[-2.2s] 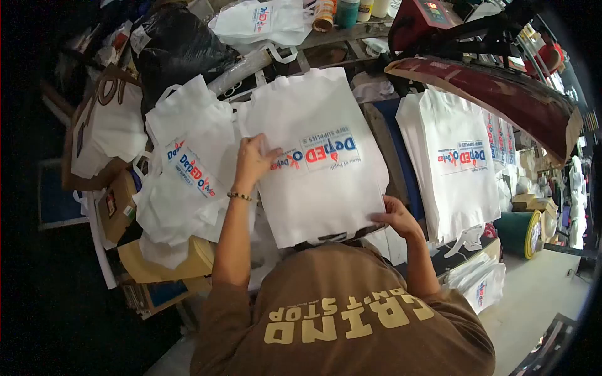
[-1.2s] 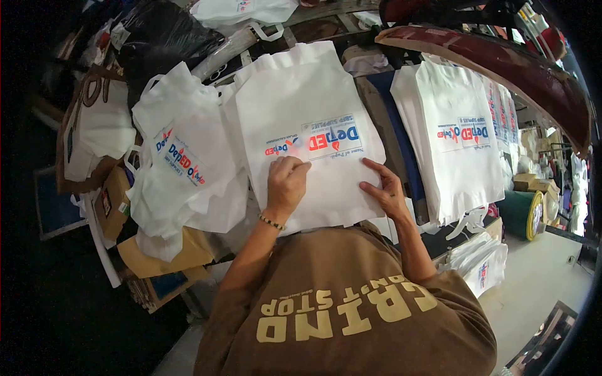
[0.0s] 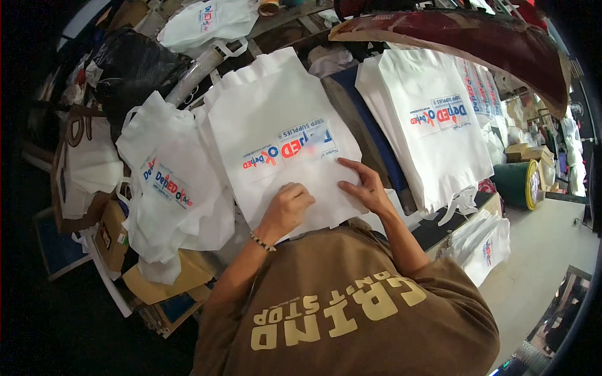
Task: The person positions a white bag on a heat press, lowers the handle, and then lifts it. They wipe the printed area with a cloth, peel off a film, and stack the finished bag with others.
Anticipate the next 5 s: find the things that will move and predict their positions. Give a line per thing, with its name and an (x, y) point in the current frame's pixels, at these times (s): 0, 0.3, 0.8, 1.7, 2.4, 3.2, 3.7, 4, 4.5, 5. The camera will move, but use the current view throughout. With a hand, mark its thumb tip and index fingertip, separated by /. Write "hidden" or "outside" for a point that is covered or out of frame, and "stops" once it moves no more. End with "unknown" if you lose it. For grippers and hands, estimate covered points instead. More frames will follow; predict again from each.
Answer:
white printed tote bag: (284, 150) (283, 149) (361, 145) (438, 121) (434, 126) stops
white printed tote bag: (167, 179) (167, 179) (167, 179) (167, 179) (165, 175) (95, 132) (278, 140) (281, 145) stops
translucent transfer film: (309, 164) (311, 176) (275, 206) (220, 251) hidden hidden hidden hidden hidden hidden
left hand: (307, 200)/(309, 199) (314, 213)/(315, 212) (214, 235)/(214, 233) (205, 219)/(202, 218) (201, 188)/(195, 184) (44, 184)/(44, 168) (241, 179)/(235, 174) (237, 154)/(224, 141) (243, 140)/(234, 132) (268, 166)/(269, 167)
right hand: (341, 182)/(340, 159) (341, 181)/(340, 159) (433, 167)/(426, 136) (476, 133)/(476, 119) (276, 216)/(266, 193) (264, 155)/(257, 153) (361, 146)/(337, 147) (338, 188)/(335, 173) (338, 182)/(344, 157) (337, 189)/(338, 152)

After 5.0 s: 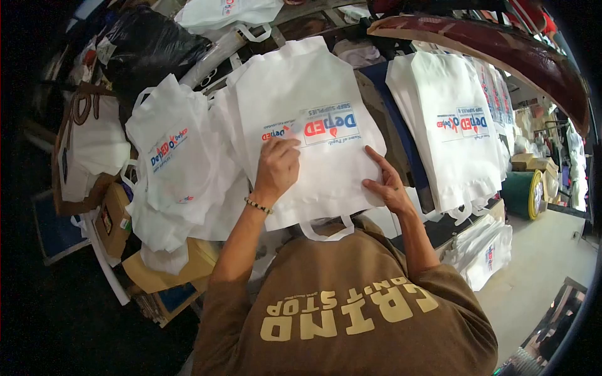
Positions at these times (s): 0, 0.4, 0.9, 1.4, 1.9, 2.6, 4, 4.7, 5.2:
white printed tote bag: (310, 136) (314, 134) (311, 133) (338, 138) (449, 138) (454, 132) stops
white printed tote bag: (171, 144) (171, 144) (171, 144) (171, 144) (171, 144) (170, 148) (264, 115) (309, 146) (308, 149)
translucent transfer film: (315, 129) (321, 134) (336, 152) (304, 252) (272, 248) hidden hidden hidden hidden
left hand: (296, 154)/(297, 155) (316, 168)/(316, 168) (330, 187)/(332, 186) (253, 220)/(250, 218) (243, 244)/(241, 242) (206, 158)/(194, 158) (138, 177)/(131, 169) (260, 143)/(245, 126) (269, 143)/(267, 141)
right hand: (363, 183)/(366, 145) (365, 183)/(367, 147) (364, 182)/(367, 146) (396, 177)/(394, 131) (499, 173)/(497, 145) (459, 151)/(459, 121) (393, 110)/(351, 104) (370, 188)/(376, 181) (360, 188)/(365, 151)

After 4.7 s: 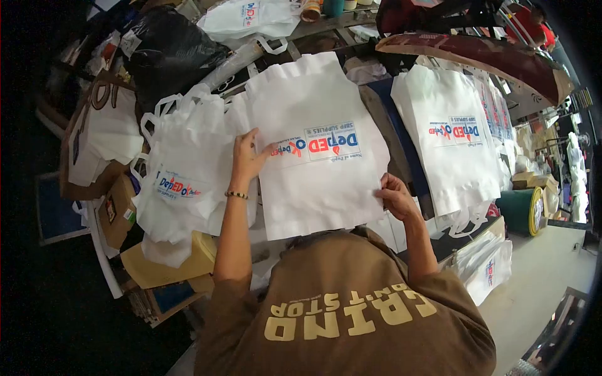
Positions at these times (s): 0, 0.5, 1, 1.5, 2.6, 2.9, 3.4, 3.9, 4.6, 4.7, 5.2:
white printed tote bag: (318, 150) (318, 151) (322, 150) (323, 148) (463, 152) (452, 141) stops
white printed tote bag: (183, 174) (183, 174) (183, 174) (183, 174) (183, 174) (183, 174) (178, 176) (222, 120) (349, 159) (348, 160) (340, 155)
translucent transfer film: (315, 145) (320, 145) (325, 146) (339, 164) (368, 224) hidden hidden hidden hidden hidden hidden
left hand: (272, 144)/(260, 127) (282, 144)/(280, 141) (321, 174)/(321, 173) (343, 199)/(345, 199) (420, 147)/(416, 141) (378, 140)/(375, 138) (222, 158)/(217, 156) (252, 170)/(263, 159) (309, 145)/(303, 121) (306, 152)/(298, 129) (296, 140)/(290, 127)
right hand: (374, 191)/(380, 185) (365, 189)/(370, 156) (367, 186)/(371, 153) (366, 186)/(370, 154) (500, 172)/(500, 147) (493, 162)/(494, 138) (370, 178)/(363, 163) (332, 107)/(312, 115) (412, 130)/(387, 123) (392, 130)/(378, 127) (380, 158)/(392, 133)

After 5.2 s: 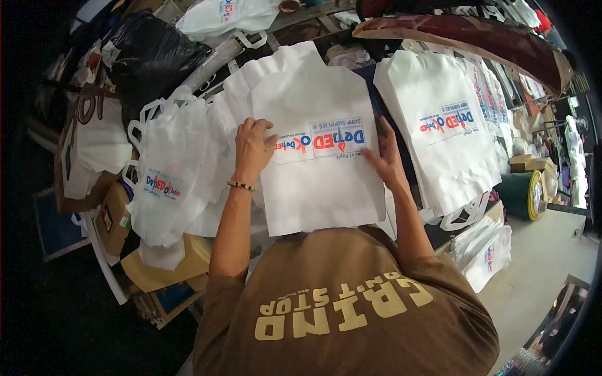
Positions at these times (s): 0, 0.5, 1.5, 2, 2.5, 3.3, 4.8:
white printed tote bag: (320, 150) (319, 154) (319, 150) (434, 149) (441, 125) stops
white printed tote bag: (169, 179) (169, 179) (169, 179) (169, 179) (169, 179) (171, 176) (312, 153)
translucent transfer film: (318, 140) (325, 145) (344, 237) (267, 243) hidden hidden hidden
left hand: (277, 136)/(269, 124) (309, 169)/(309, 170) (310, 239)/(309, 236) (262, 215)/(261, 201) (210, 184)/(203, 182) (199, 151)/(192, 148) (284, 158)/(285, 159)
right hand: (364, 149)/(376, 122) (360, 170)/(369, 138) (362, 165)/(369, 129) (482, 156)/(486, 116) (479, 136)/(475, 106) (303, 175)/(296, 162) (353, 173)/(357, 144)

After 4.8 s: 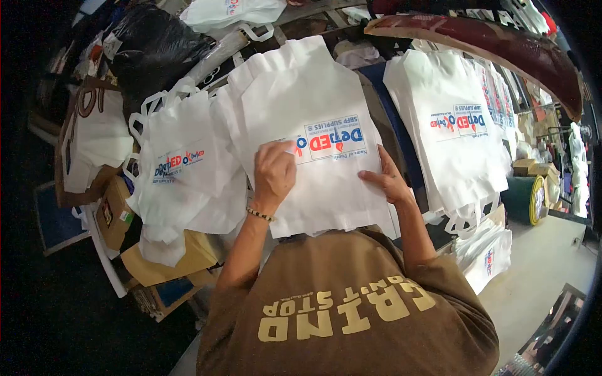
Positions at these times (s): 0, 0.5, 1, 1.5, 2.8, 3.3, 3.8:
white printed tote bag: (318, 150) (318, 148) (315, 145) (319, 148) (462, 134) (468, 146) (526, 206)
stack of white printed tote bags: (447, 135) (447, 135) (447, 135) (447, 135) (456, 136) (462, 146) (520, 199)
translucent transfer film: (322, 140) (328, 144) (342, 157) (287, 251) hidden hidden hidden
left hand: (290, 156)/(291, 157) (324, 180)/(326, 180) (333, 195)/(333, 195) (251, 233)/(252, 229) (429, 133)/(403, 129) (440, 142)/(429, 125) (534, 191)/(544, 179)
right hand: (359, 173)/(365, 144) (357, 171)/(370, 134) (357, 170)/(372, 130) (357, 164)/(368, 133) (482, 129)/(486, 124) (479, 135)/(480, 130) (510, 210)/(503, 191)

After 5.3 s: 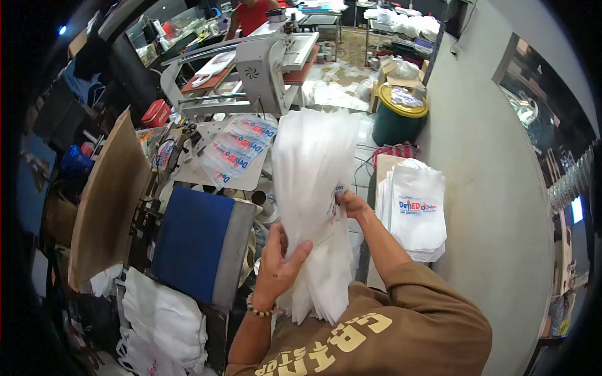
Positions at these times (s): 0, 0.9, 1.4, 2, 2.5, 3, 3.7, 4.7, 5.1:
stack of white printed tote bags: (312, 211) (423, 200) (436, 202) (425, 206) (427, 190) (386, 238) stops
white printed tote bag: (170, 375) (170, 375) (170, 375) (170, 375) (170, 375) (170, 375) outside (173, 325) (174, 332)
left hand: (309, 241)/(292, 224) (415, 167)/(422, 165) (446, 203)/(452, 203) (410, 200)/(391, 198) (348, 242)/(339, 235) (237, 316)/(232, 311) outside (192, 371)/(184, 364) (176, 369)/(170, 370)
right hand: (336, 192)/(324, 188) (388, 228)/(386, 223) (400, 218)/(392, 213) (433, 219)/(445, 222) (397, 207)/(403, 200) (298, 308)/(298, 305) (241, 346)/(241, 344) (190, 311)/(189, 308) (187, 318)/(186, 312)

